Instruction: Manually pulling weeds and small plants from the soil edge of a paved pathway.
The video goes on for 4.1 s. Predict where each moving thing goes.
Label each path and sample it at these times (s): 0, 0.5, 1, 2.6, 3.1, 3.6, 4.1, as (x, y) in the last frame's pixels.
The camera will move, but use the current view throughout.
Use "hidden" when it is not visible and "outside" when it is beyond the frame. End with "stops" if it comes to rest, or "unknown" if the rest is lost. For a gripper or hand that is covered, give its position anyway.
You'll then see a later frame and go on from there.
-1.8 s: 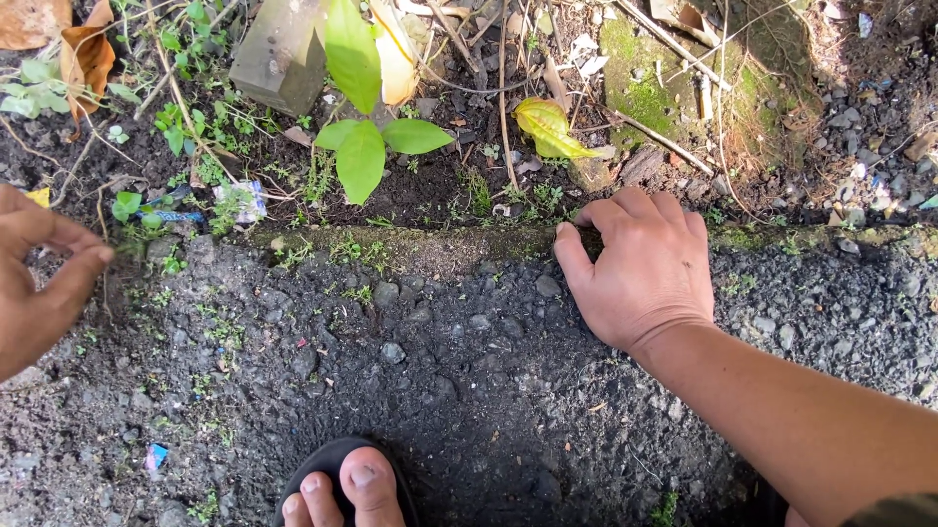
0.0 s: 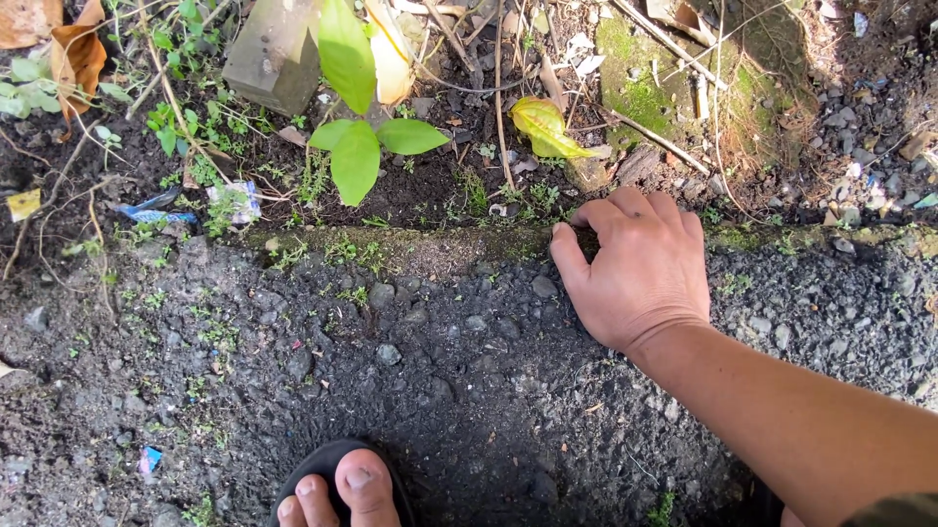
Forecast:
small green weed sprig: (141, 233) (153, 235) (76, 242) (76, 242) (76, 242) hidden hidden

